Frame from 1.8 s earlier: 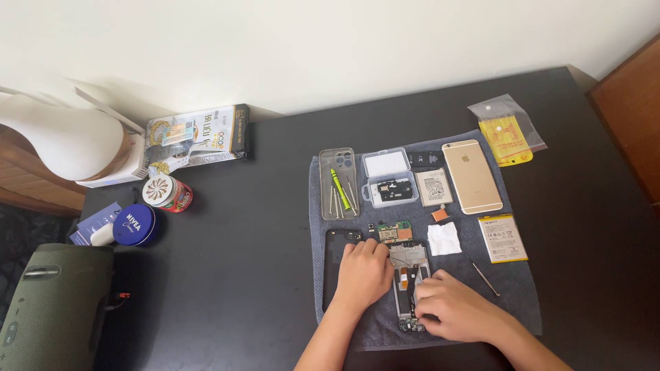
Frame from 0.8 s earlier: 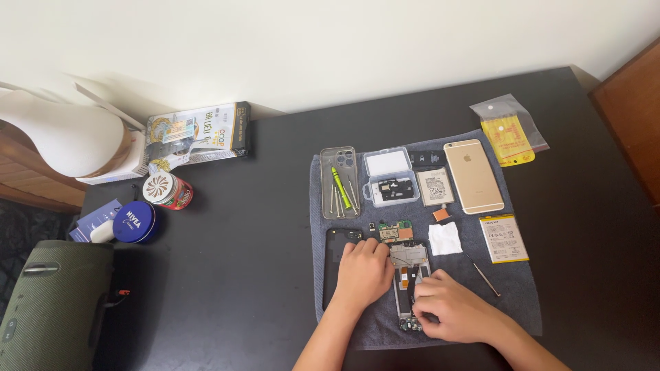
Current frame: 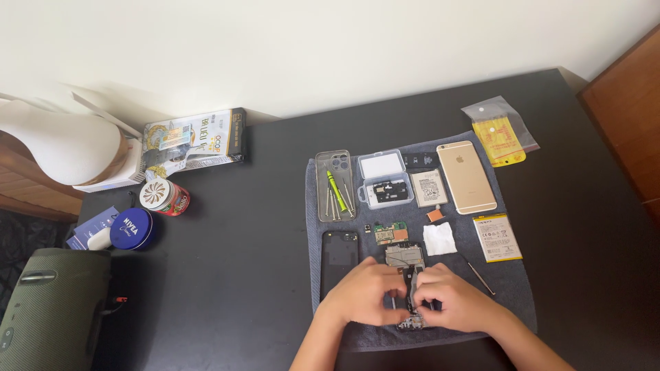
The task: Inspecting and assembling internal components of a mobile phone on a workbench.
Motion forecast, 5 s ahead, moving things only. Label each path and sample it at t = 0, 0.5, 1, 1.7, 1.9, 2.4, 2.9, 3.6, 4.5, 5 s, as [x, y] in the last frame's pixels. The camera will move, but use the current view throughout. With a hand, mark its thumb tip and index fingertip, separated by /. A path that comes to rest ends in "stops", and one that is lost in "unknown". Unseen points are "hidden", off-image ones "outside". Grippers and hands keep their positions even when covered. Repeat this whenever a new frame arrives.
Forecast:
left hand: [406, 316]/[398, 302] [403, 313]/[401, 313] [402, 327]/[401, 318] [398, 329]/[404, 311] [400, 325]/[399, 312] [401, 325]/[397, 314] [400, 323]/[394, 314] [392, 316]/[394, 314] stops
right hand: [419, 307]/[424, 311] [420, 303]/[421, 308] [423, 324]/[422, 323] [414, 318]/[422, 317] [413, 319]/[418, 319] [412, 318]/[421, 322] [414, 320]/[424, 319] [416, 311]/[415, 323] stops

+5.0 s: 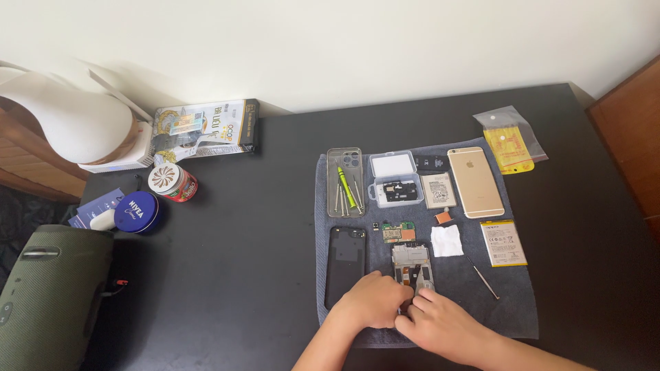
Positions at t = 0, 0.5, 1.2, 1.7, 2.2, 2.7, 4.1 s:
left hand: [395, 312]/[393, 311] [399, 317]/[397, 310] [408, 314]/[402, 307] [411, 311]/[402, 306] [402, 306]/[401, 310] [394, 298]/[394, 297] [398, 315]/[395, 300]
right hand: [418, 309]/[416, 324] [414, 315]/[411, 321] [434, 280]/[440, 286] [431, 289]/[434, 295] [432, 290]/[433, 297] [429, 294]/[434, 301] [431, 287]/[434, 295]

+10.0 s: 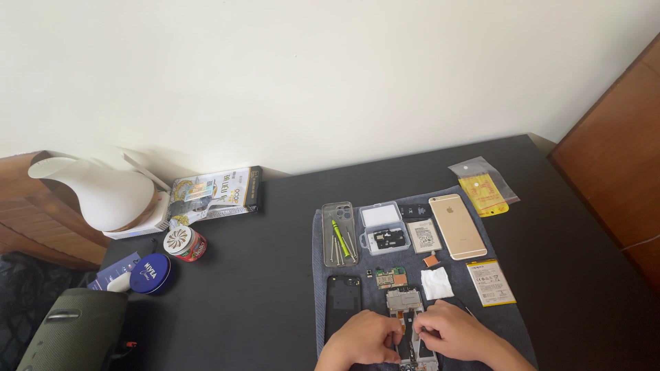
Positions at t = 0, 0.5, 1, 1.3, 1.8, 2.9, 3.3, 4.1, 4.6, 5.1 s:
small black circuit board with flex ribbon: [412, 368] [412, 368] [412, 368] [412, 368] [412, 368] outside outside outside outside [414, 351]
right hand: [425, 333]/[426, 340] [425, 333]/[427, 340] [423, 334]/[428, 342] [426, 334]/[428, 341] [427, 334]/[428, 340] outside/[423, 370] outside/[426, 370] outside outside [423, 356]/[422, 348]

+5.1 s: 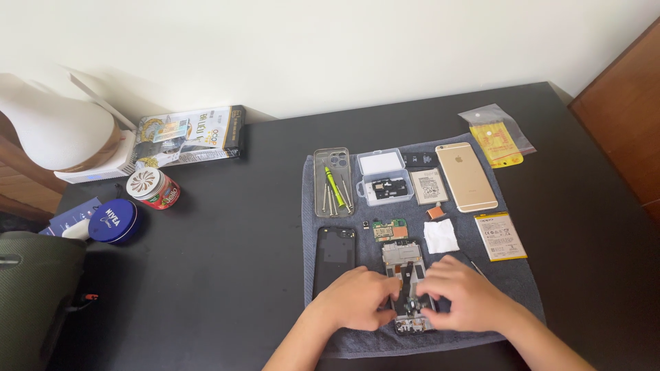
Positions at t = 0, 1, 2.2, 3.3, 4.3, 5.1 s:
small black circuit board with flex ribbon: [412, 305] [413, 282] [407, 282] [410, 289] stops
left hand: [389, 314]/[389, 303] [412, 291]/[407, 277] [408, 285]/[400, 278] [407, 290]/[405, 282] [406, 293]/[407, 287] [410, 292]/[412, 282]
right hand: [423, 310]/[422, 301] [419, 286]/[421, 278] [415, 283]/[416, 283] [420, 280]/[427, 291] [422, 281]/[428, 293] [419, 283]/[424, 288]

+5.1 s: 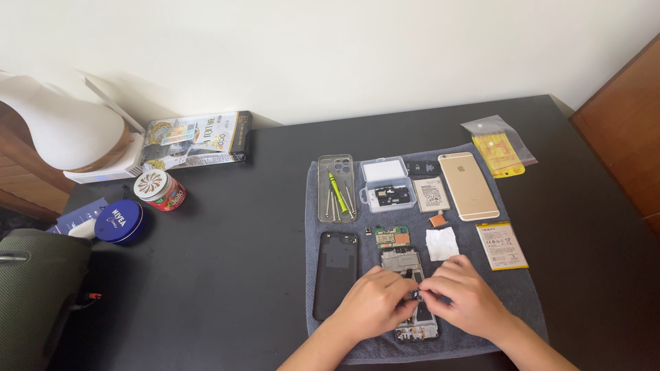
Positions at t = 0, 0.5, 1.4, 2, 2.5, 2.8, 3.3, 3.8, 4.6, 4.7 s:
small black circuit board with flex ribbon: [415, 295] [417, 295] [417, 294] [414, 284] stops
thin black antenna cable: hidden hidden hidden [443, 264] [453, 256] [458, 252] [458, 253] [457, 254] [437, 251] [437, 251]
left hand: [412, 299]/[415, 288] [416, 298]/[417, 287] [416, 293]/[414, 289] [413, 290]/[408, 278] [410, 290]/[405, 276] [409, 290]/[404, 278] [409, 290]/[404, 278] [411, 289]/[405, 276] stops
right hand: [422, 290]/[427, 295] [426, 286]/[432, 297] [427, 285]/[433, 295] [447, 267]/[449, 270] [456, 291]/[452, 291] [467, 257]/[467, 261] [461, 280]/[473, 289] [465, 257]/[465, 264] [427, 293]/[426, 278] [426, 292]/[426, 282]

